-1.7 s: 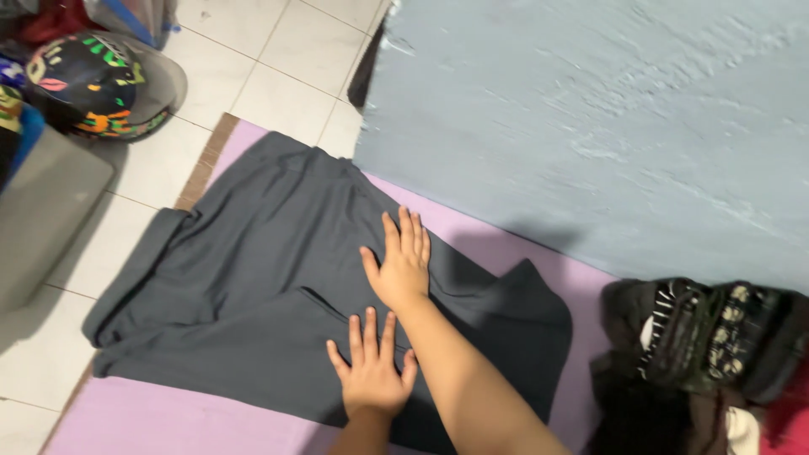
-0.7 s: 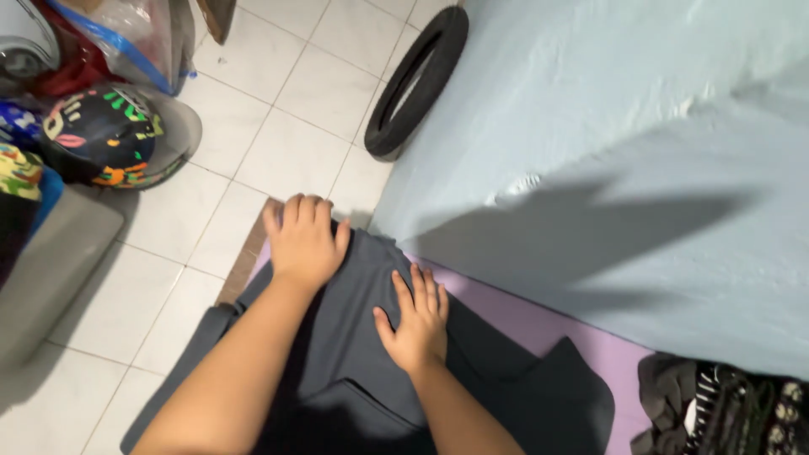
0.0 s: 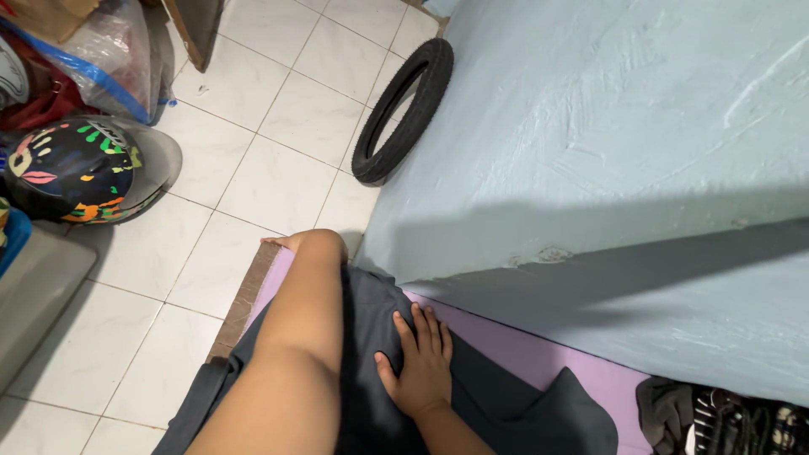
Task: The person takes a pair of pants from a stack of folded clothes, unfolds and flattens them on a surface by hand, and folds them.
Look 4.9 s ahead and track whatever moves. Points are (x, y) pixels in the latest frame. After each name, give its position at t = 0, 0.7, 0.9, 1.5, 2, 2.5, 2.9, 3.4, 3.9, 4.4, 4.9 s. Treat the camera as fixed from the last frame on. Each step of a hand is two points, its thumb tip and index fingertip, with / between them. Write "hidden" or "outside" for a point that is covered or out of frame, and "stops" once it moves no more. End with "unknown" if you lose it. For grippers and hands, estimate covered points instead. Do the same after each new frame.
dark gray garment: (373, 404) (367, 404) (364, 402) (368, 431) (370, 438) outside outside outside outside outside outside
left hand: (331, 261)/(316, 265) (337, 268)/(329, 270) (357, 250)/(352, 250) (365, 223)/(378, 240) (345, 405)/(316, 417) (354, 408)/(322, 389) (343, 304)/(337, 301) outside outside outside outside
right hand: (379, 357)/(399, 314) (380, 355)/(400, 314) (381, 355)/(401, 314) (380, 357)/(399, 316) (396, 361)/(400, 330) (518, 422)/(514, 395) (561, 427)/(560, 407) outside outside outside outside

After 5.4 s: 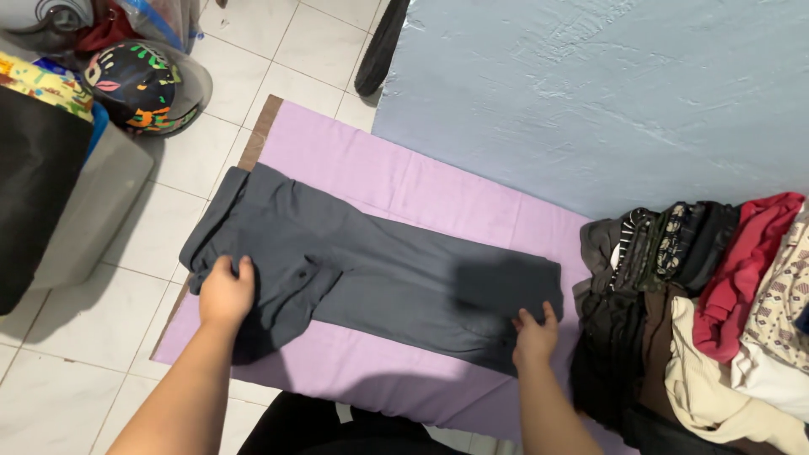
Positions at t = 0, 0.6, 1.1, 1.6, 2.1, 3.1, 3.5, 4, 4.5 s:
dark gray garment: (367, 276) (366, 282) (364, 279) (366, 278) (366, 270) (341, 258) (354, 259) (354, 263) (360, 265)
left hand: (249, 261)/(232, 262) (254, 237)/(244, 236) (271, 212)/(246, 198) (274, 188)/(238, 191) (246, 177)/(233, 181) (428, 292)/(420, 258) (436, 304)/(430, 270) (436, 303)/(428, 268) (324, 305)/(309, 288)
right hand: (520, 311)/(544, 301) (523, 320)/(542, 312) (521, 295)/(540, 288) (394, 229)/(399, 218) (395, 216)/(403, 210) (510, 288)/(531, 276) (498, 278)/(517, 250) (462, 276)/(490, 255) (357, 283)/(366, 250)

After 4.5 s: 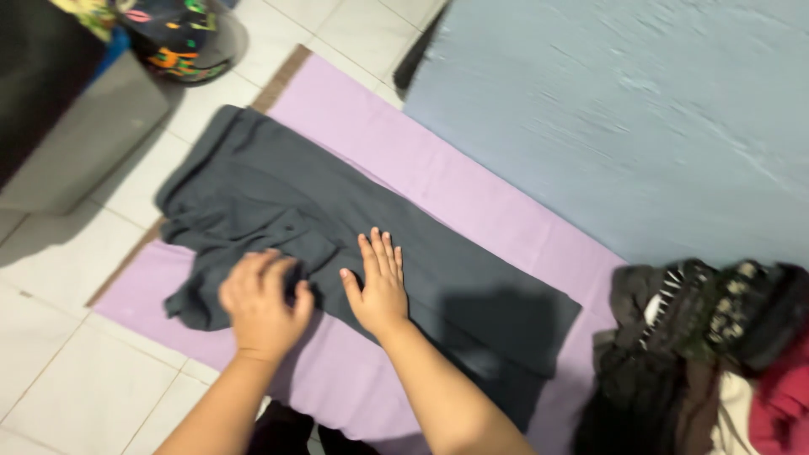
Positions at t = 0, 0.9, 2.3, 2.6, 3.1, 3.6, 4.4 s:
dark gray garment: (354, 250) (330, 288) (323, 339) (350, 303) (381, 278) (371, 263) (355, 253)
left hand: (302, 287)/(288, 263) (237, 364)/(240, 352) (294, 255)/(293, 237) (275, 292)/(273, 282) (298, 310)/(292, 307) (289, 237)/(283, 230) (297, 160)/(289, 157)
right hand: (346, 271)/(365, 235) (302, 315)/(303, 243) (504, 321)/(532, 261) (523, 278)/(528, 251) (531, 311)/(535, 302) (558, 318)/(549, 316) (547, 310)/(548, 314)

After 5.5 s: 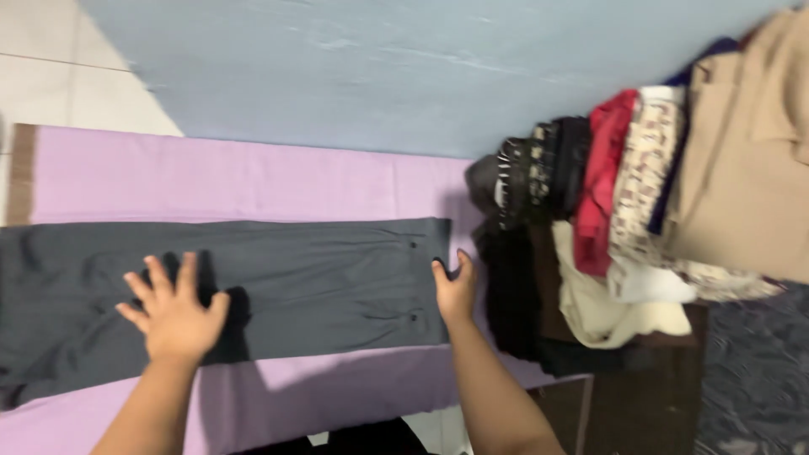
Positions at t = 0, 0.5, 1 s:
dark gray garment: (209, 291) (237, 288) (235, 294)
left hand: (226, 297)/(188, 255) (359, 324)/(355, 282) (370, 330)/(385, 281)
right hand: (436, 265)/(461, 252) (427, 276)/(447, 274) (419, 274)/(425, 279)

